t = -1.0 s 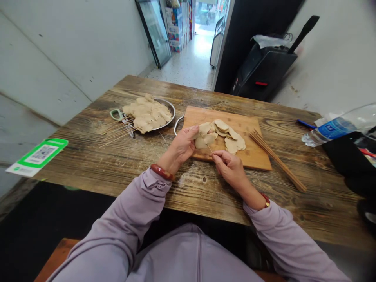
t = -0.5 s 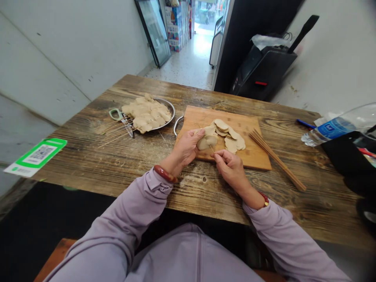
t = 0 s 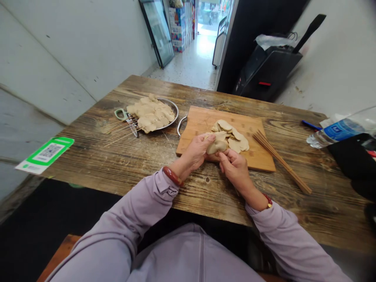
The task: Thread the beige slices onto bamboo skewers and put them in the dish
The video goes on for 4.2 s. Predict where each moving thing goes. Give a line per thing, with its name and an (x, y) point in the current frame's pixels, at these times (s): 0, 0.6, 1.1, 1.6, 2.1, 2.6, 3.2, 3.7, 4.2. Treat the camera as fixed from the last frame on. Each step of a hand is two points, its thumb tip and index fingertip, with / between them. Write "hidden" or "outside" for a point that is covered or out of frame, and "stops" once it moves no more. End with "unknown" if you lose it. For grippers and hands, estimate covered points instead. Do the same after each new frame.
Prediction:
bamboo skewer with beige slices: (217, 145) (219, 143) (245, 127) (241, 129) (217, 143) (213, 147) stops
beige slice: hidden hidden (214, 134) (213, 133) (198, 124) (197, 121) (198, 121) (200, 124) (200, 125)
left hand: (220, 135)/(221, 141) (221, 137)/(219, 135) (207, 137)/(206, 137) (208, 138)/(207, 133) (199, 125)/(196, 121) (196, 120)/(192, 120) (198, 120)/(192, 121) (203, 121)/(197, 122) (198, 124)/(194, 124)
right hand: (217, 153)/(217, 160) (221, 149)/(220, 156) (247, 136)/(241, 142) (243, 137)/(238, 144) (222, 153)/(221, 160) (217, 157)/(217, 164) stops

